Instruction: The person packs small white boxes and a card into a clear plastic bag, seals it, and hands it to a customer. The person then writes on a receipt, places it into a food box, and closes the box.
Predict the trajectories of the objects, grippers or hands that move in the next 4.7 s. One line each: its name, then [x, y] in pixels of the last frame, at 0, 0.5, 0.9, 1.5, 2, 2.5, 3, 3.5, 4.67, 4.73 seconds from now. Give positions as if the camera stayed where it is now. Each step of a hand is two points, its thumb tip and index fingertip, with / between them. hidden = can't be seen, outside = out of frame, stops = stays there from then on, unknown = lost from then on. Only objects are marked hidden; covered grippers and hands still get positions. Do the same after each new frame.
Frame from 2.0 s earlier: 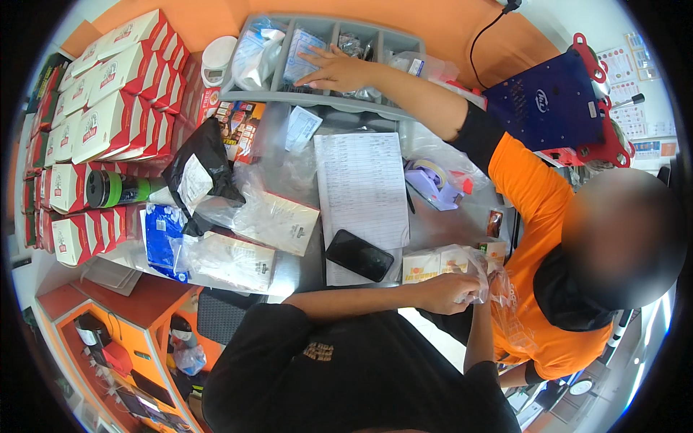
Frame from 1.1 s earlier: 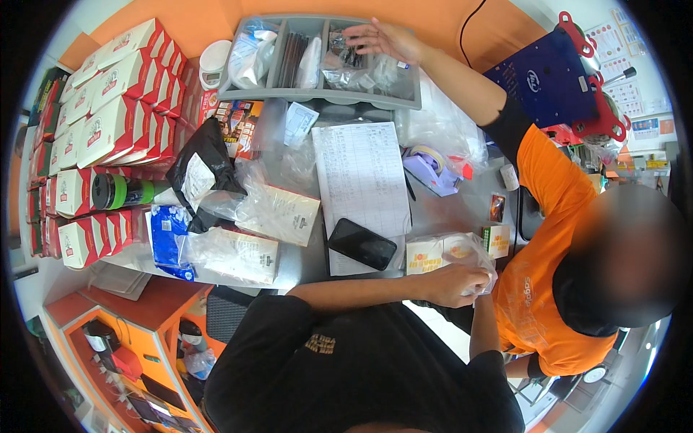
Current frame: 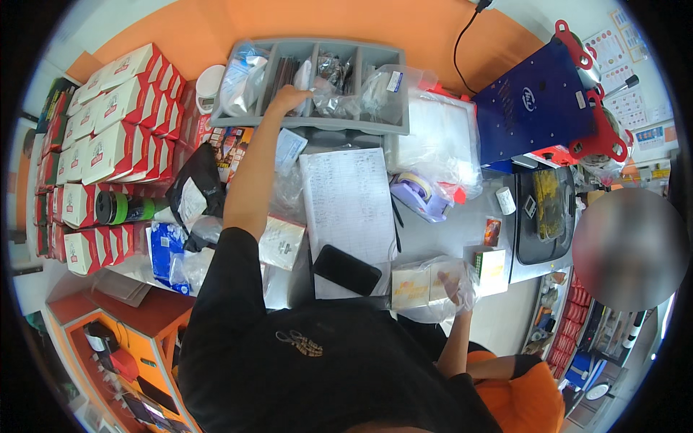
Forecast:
clear plastic carrier bag: [439, 290] [438, 293] [440, 291] [439, 290] [439, 287] [437, 276] [437, 276] [455, 279] [434, 264] [435, 263]
small white box with yellow lettering: [410, 288] [410, 288] [410, 288] [410, 288] [410, 288] [410, 288] [410, 288] [410, 288] [400, 266] [400, 266]
clear and blue packet of white utensils: [243, 81] [244, 69] [249, 71] [223, 53] [230, 61] [353, 49] [246, 77] hidden hidden hidden
flat blue-printed plastic packet: [302, 78] [282, 82] [282, 82] [282, 82] [282, 82] [282, 82] [282, 82] hidden hidden hidden
left hand: [306, 96]/[293, 98] [250, 79]/[232, 70] [245, 84]/[235, 80] [212, 42]/[204, 32] [223, 59]/[214, 47] [350, 65]/[347, 46] [234, 94]/[225, 82] [466, 270]/[459, 245] [382, 285]/[382, 282] [378, 285]/[384, 280]
right hand: [441, 273]/[454, 262] [439, 276]/[457, 262] [441, 276]/[455, 262] [442, 272]/[454, 259] [444, 276]/[452, 260] [474, 193]/[478, 194] [469, 259]/[470, 255] [453, 277]/[454, 255] [445, 260]/[441, 238] [447, 259]/[443, 238]

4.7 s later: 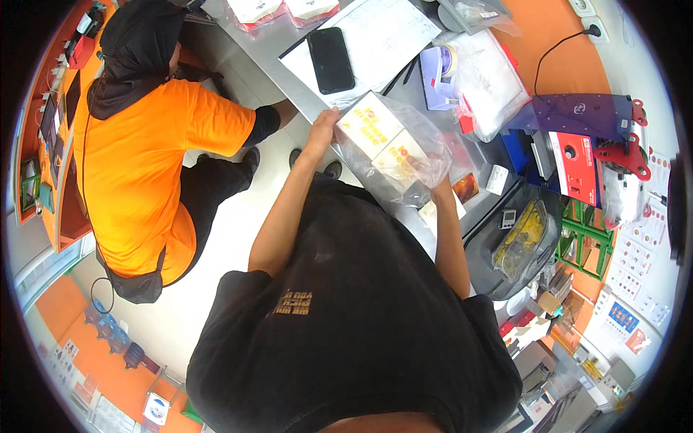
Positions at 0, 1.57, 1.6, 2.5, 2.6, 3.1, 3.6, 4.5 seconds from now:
small white box with yellow lettering: [368, 123] [381, 113] [382, 113] [372, 120] [371, 119] [371, 118] [374, 117] [368, 123]
small white box with yellow lettering: [401, 159] [406, 160] [407, 161] [397, 144] [396, 140] [397, 136] [398, 136] [401, 147]
left hand: [337, 108]/[343, 119] [389, 127]/[355, 110] [388, 126]/[355, 109] [400, 152]/[368, 142] [403, 154]/[373, 143] [403, 161]/[382, 149] [412, 168]/[396, 152] [405, 176]/[390, 169]
right hand: [410, 162]/[423, 146] [444, 191]/[436, 180] [444, 191]/[437, 180] [442, 203]/[428, 186] [441, 201]/[422, 180] [435, 198]/[428, 188] [427, 194]/[422, 183] [432, 198]/[426, 178]

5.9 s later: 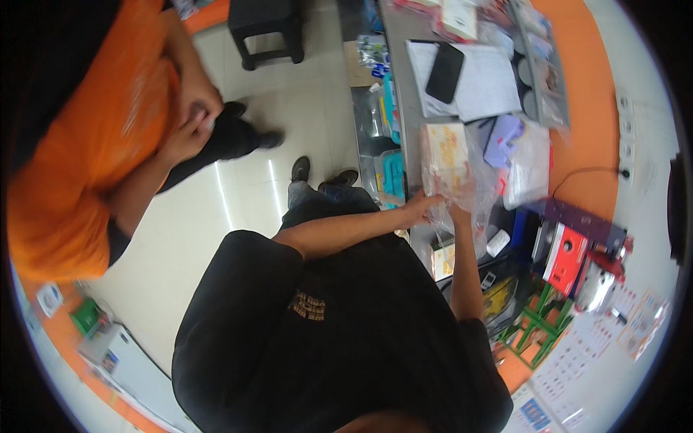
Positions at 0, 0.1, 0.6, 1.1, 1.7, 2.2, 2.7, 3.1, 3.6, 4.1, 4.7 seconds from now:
clear plastic carrier bag: [455, 179] [449, 181] [421, 174] [436, 178] [446, 176] [463, 182] stops
small white box with yellow lettering: [450, 181] [449, 179] [455, 194] stops
white paper receipt: [498, 242] [498, 242] [498, 242] [498, 242] [498, 242] [490, 257] [412, 242] [416, 243] hidden hidden [439, 250]
left hand: [441, 195]/[437, 192] [442, 196]/[443, 199] [457, 205]/[466, 181] [524, 116]/[529, 108] [538, 135]/[554, 131] [506, 283]/[533, 271] [413, 252]/[437, 234] [419, 255]/[441, 253] [412, 260]/[423, 257] [413, 261]/[426, 256] [422, 267]/[440, 259]
right hand: [441, 180]/[462, 160] [448, 191]/[467, 174] [430, 206]/[458, 194] [496, 236]/[498, 232] [459, 253]/[455, 266] [502, 268]/[512, 265] [451, 254]/[455, 254] [450, 255]/[463, 257] [501, 149]/[496, 150] [499, 146]/[492, 147] [487, 226]/[482, 220]

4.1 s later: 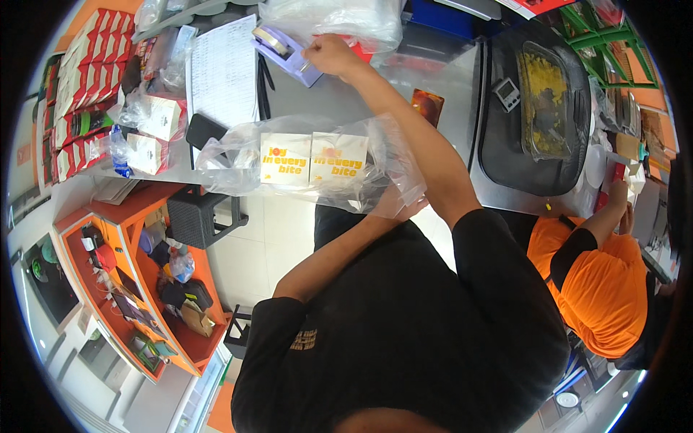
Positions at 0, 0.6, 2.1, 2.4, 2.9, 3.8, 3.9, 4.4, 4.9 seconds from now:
clear plastic carrier bag: [314, 165] [314, 165] [314, 165] [314, 165] [314, 165] [323, 145] [313, 156] [317, 171] [309, 172]
small white box with yellow lettering: [428, 167] [428, 167] [427, 169] [427, 177] [442, 238] [292, 185] [298, 165] [279, 209] [279, 209]
white paper receipt: hidden [429, 162] [424, 175] [424, 179] [444, 230] [295, 184] [298, 165] [276, 208] hidden
left hand: [427, 199]/[429, 179] [432, 201]/[434, 174] [407, 197]/[400, 167] [410, 196]/[400, 169] [414, 249]/[400, 218] [240, 141]/[246, 139] [228, 143]/[244, 129] [192, 187]/[199, 169] [298, 229]/[281, 179]
right hand: [302, 55]/[308, 59] [409, 99]/[403, 98] [448, 148]/[453, 138] [443, 166]/[451, 155] [467, 211]/[476, 192] [294, 166]/[300, 137] [288, 148]/[290, 124] [386, 226]/[396, 204] [305, 228]/[323, 160]

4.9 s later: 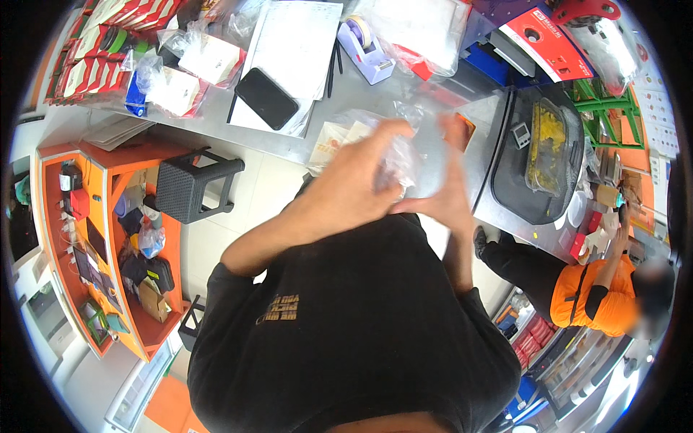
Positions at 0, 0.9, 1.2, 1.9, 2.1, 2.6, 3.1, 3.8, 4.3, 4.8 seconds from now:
clear plastic carrier bag: [368, 152] [384, 170] [376, 166] [362, 123] [359, 98] [344, 74] [407, 96] [373, 176] [360, 180] [326, 177]
small white box with yellow lettering: [328, 146] [325, 148] [324, 149] [346, 78] [335, 73] [308, 62] [386, 60] [360, 124] [346, 160] [346, 160]
small white box with yellow lettering: [361, 141] hidden hidden hidden hidden hidden [353, 74] hidden hidden hidden
left hand: [399, 178]/[406, 128] [362, 180]/[367, 161] [382, 186]/[393, 160] [307, 101]/[340, 102] [315, 122]/[338, 105] [293, 84]/[306, 68] [329, 51]/[339, 57] [346, 136]/[360, 117] [344, 145]/[352, 144] [335, 149]/[342, 146]
right hand: [395, 183]/[428, 129] [364, 182]/[364, 142] [359, 164]/[354, 141] [363, 121]/[354, 108] [344, 95]/[342, 84] [310, 69]/[305, 56] [398, 72]/[387, 75] [348, 123]/[360, 101] [370, 110]/[353, 76] outside

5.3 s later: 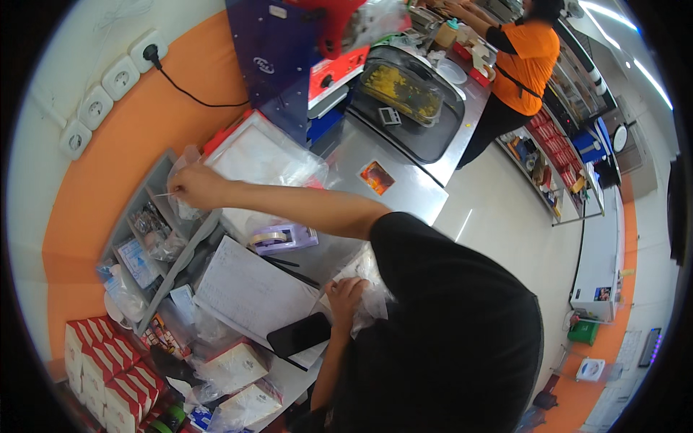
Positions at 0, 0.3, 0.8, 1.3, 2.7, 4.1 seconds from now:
clear plastic carrier bag: [363, 287] [371, 279] [377, 260] [367, 252] [358, 243] [356, 246]
thin white cable tie: [165, 195] [376, 238] hidden hidden [363, 233] [360, 227]
left hand: [361, 290]/[364, 282] [360, 277]/[362, 269] [375, 264]/[367, 253] [368, 258]/[359, 250] [359, 238]/[350, 234] [357, 243]/[343, 237]
right hand: [175, 195]/[176, 194] [364, 246]/[364, 242] [389, 241]/[384, 238] [373, 242]/[364, 241] [370, 231]/[368, 229] [366, 231]/[363, 225]

